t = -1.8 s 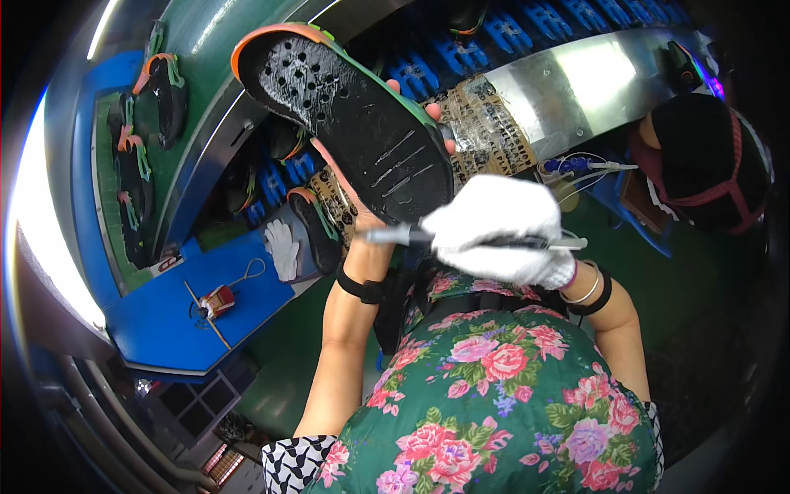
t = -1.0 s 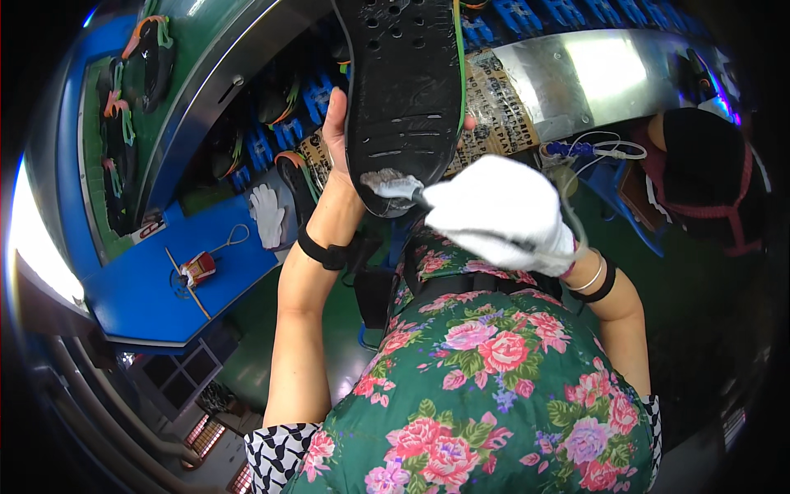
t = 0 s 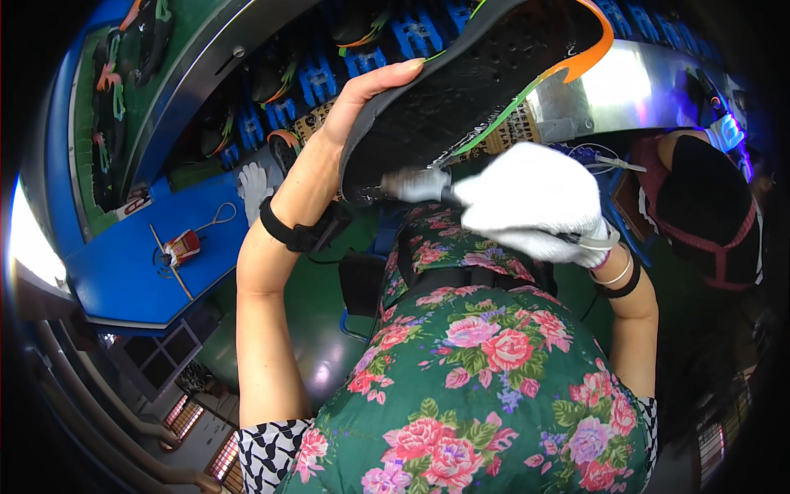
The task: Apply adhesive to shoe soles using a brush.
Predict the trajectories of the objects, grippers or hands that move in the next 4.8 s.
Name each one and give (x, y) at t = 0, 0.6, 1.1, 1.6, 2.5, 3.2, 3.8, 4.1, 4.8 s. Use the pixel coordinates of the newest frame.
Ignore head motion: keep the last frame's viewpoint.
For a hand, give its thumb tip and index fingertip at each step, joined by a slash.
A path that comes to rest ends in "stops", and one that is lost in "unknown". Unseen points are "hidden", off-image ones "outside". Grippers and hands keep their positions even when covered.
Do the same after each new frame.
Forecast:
glue brush with feed tube: (452, 194) (428, 199) (475, 105) (530, 117) (522, 120) (501, 107) (496, 105) (495, 107) (478, 103)
black sole with green-orange trim: (467, 93) (449, 68) (439, 97) outside (116, 92) stops
black sole with green-orange trim: hidden hidden (362, 105) (362, 105) (355, 142) (321, 166) stops
black sole with green-orange trim: (285, 153) (285, 153) (285, 153) (285, 153) (285, 153) (270, 187) (279, 174) (220, 195) (126, 295)
left hand: (406, 62)/(446, 72) (393, 39)/(440, 46) (373, 84)/(444, 80) outside (391, 175)/(346, 149) (341, 188)/(304, 180) (328, 200)/(290, 186) (299, 219)/(287, 188) (269, 303)/(250, 223)
right hand: (485, 231)/(466, 221) (459, 220)/(456, 205) (498, 147)/(490, 132) (545, 135)/(546, 117) (537, 126)/(535, 111) (514, 108)/(511, 94) (511, 105)/(506, 91) (507, 106)/(502, 92) (491, 101)/(489, 90)

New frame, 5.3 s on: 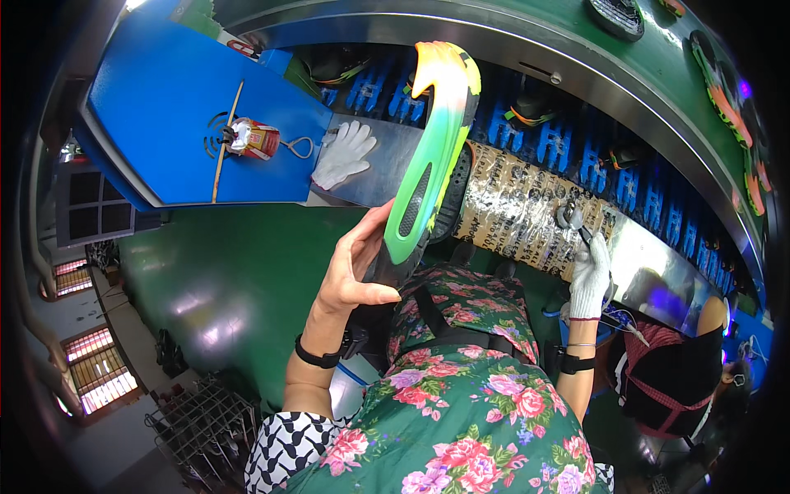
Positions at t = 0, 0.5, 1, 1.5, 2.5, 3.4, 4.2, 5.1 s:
glue brush with feed tube: (585, 235) (587, 234) (588, 233) (586, 230) (589, 252) (623, 247) (643, 294) (636, 290)
black sole with green-orange trim: (428, 167) (423, 162) (417, 154) (401, 153) (534, 269) (594, 297) (618, 319) (604, 321)
left hand: (395, 300)/(400, 203) (397, 295)/(403, 202) (422, 289)/(389, 190) (440, 291)/(381, 193) (469, 358)/(517, 276) (503, 384)/(571, 313) (596, 335)/(611, 261) (540, 474)/(552, 480)
right hand: (597, 241)/(597, 231) (599, 239)/(598, 229) (599, 240)/(599, 229) (598, 238)/(598, 228) (599, 259)/(601, 250) (636, 262)/(632, 239) (642, 280)/(644, 259) (622, 279)/(642, 254)

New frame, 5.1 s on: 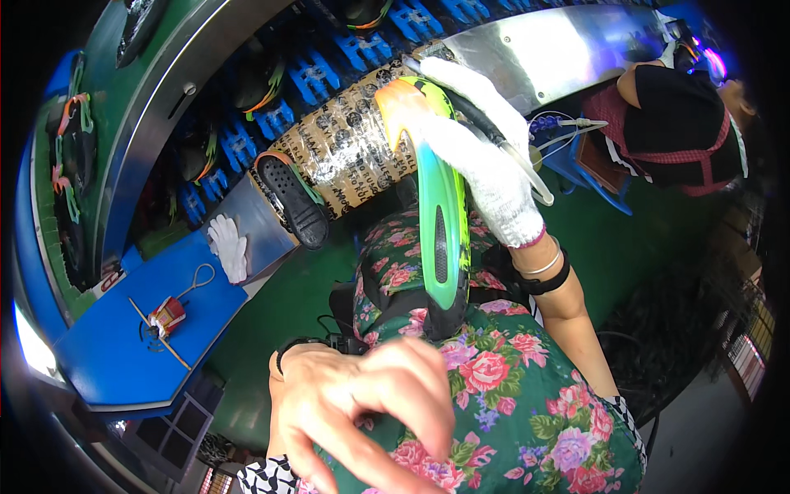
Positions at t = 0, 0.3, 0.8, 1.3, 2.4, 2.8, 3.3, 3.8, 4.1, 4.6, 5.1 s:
glue brush with feed tube: (469, 114) (470, 122) (468, 123) (463, 125) (445, 127) (445, 123) (442, 115) (439, 105) (443, 111) stops
black sole with green-orange trim: (439, 204) (438, 209) (435, 209) (430, 209) (419, 212) (418, 206) (416, 200) (414, 191) (416, 195) stops
left hand: outside (266, 488)/(416, 484) (438, 368)/(424, 266) (441, 353)/(418, 244) (435, 340)/(401, 245) (419, 372)/(397, 284) (413, 371)/(405, 278) (387, 312)/(365, 272) (412, 306)/(376, 281) (292, 339)/(318, 304) (417, 255)/(373, 213)
right hand: (426, 130)/(432, 73) (427, 135)/(432, 79) (424, 139)/(427, 81) (413, 135)/(415, 81) (388, 146)/(400, 88) (387, 142)/(399, 87) (387, 133)/(397, 84) (387, 120)/(396, 70) (389, 125)/(398, 75) (407, 118)/(407, 73) (394, 127)/(401, 72)

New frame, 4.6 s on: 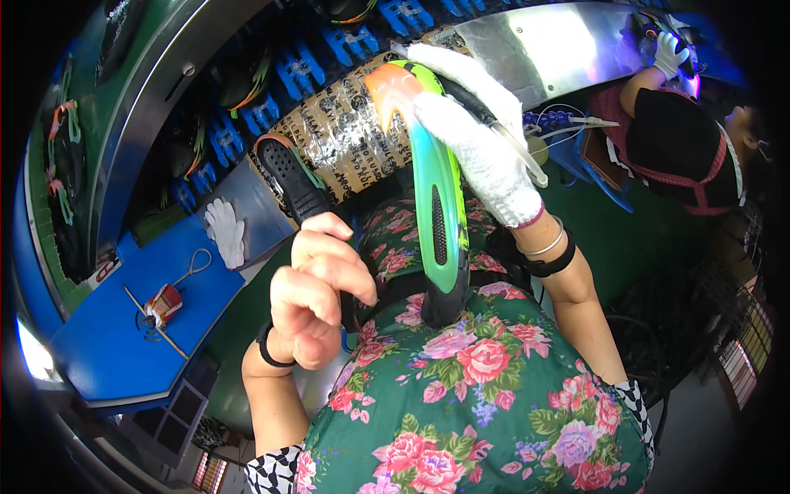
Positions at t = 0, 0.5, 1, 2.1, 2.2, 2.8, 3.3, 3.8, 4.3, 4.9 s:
glue brush with feed tube: (467, 103) (464, 106) (465, 113) (470, 117) (470, 120) (484, 115) (471, 125) (481, 114) (464, 110) (427, 62)
black sole with green-orange trim: (436, 191) (433, 194) (435, 197) (439, 204) (439, 206) (449, 198) (436, 202) (446, 194) (430, 195) (382, 172)
left hand: (301, 353)/(325, 309) (424, 252)/(382, 210) (429, 227)/(403, 194) (399, 303)/(385, 278) (399, 305)/(384, 280) (246, 287)/(314, 314) (386, 314)/(389, 282) (259, 316)/(305, 282) (442, 306)/(385, 173) (420, 301)/(391, 187)
right hand: (420, 109)/(422, 60) (407, 118)/(416, 59) (409, 124)/(414, 64) (419, 120)/(423, 70) (419, 123)/(423, 71) (433, 116)/(443, 71) (422, 118)/(426, 75) (426, 116)/(436, 71) (408, 119)/(418, 68) (437, 76)/(430, 49)

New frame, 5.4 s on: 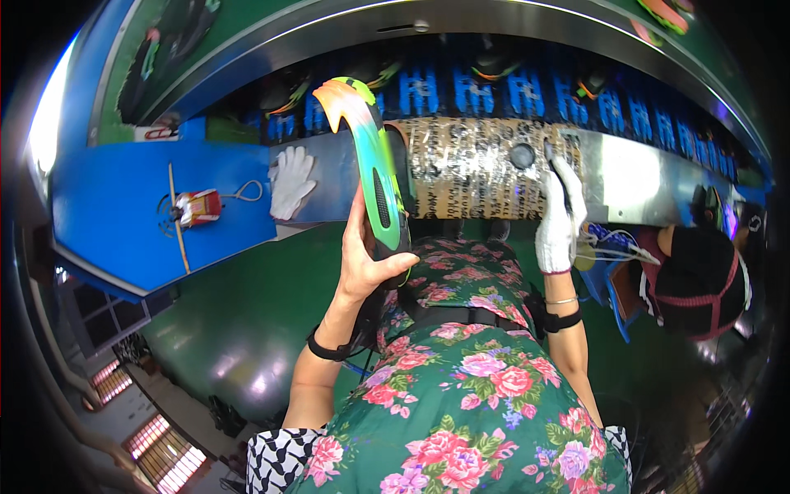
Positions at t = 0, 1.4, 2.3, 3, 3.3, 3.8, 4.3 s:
glue brush with feed tube: (555, 173) (529, 179) (548, 196) (549, 188) (552, 182) (560, 181) (552, 172)
black sole with green-orange trim: (377, 179) (329, 182) stops
left hand: (414, 261)/(374, 179) (420, 87)/(406, 41) unknown
right hand: (554, 179)/(555, 161) (541, 187)/(533, 173) (554, 210)/(550, 199) (559, 199)/(552, 188) (562, 192)/(553, 182) (573, 189)/(561, 178) (558, 179)/(555, 169)

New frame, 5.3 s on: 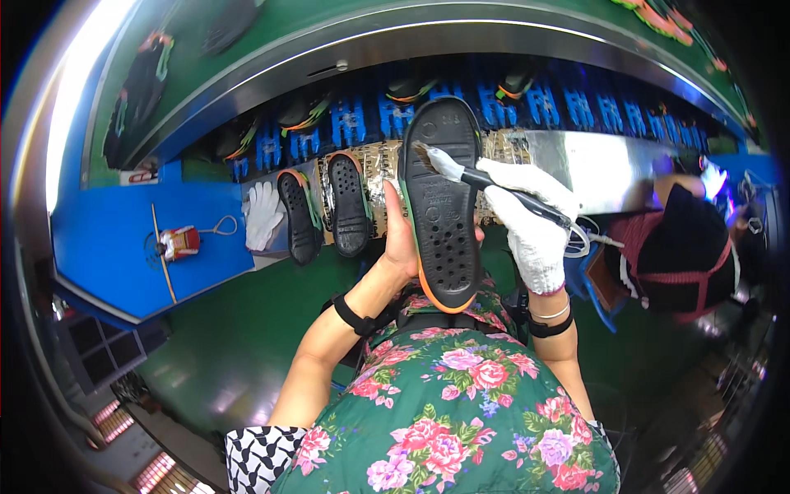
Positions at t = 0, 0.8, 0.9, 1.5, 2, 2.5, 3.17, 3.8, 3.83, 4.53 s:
glue brush with feed tube: (481, 182) (451, 166) (484, 144) (448, 195) (469, 184) (462, 220) (458, 233) (469, 236) stops
black sole with green-orange trim: (442, 204) (445, 181) (440, 187) (426, 177) (421, 168) (427, 158) (405, 141) (398, 130) (398, 129) (415, 113)
left hand: (381, 183)/(471, 193) (381, 180)/(452, 157) (386, 181)/(447, 155) (372, 187)/(431, 165) (373, 179)/(422, 164) (374, 160)/(469, 181) (358, 160)/(454, 160) (342, 146)/(451, 144) (339, 145)/(451, 142) (367, 119)/(464, 141)
right hand: (492, 195)/(493, 169) (479, 192)/(477, 160) (475, 199)/(473, 166) (469, 238)/(469, 208) (470, 239)/(468, 214) (473, 253)/(476, 234) (465, 268)/(469, 250) (474, 266)/(477, 250) (474, 266)/(477, 251) (479, 263)/(485, 251)

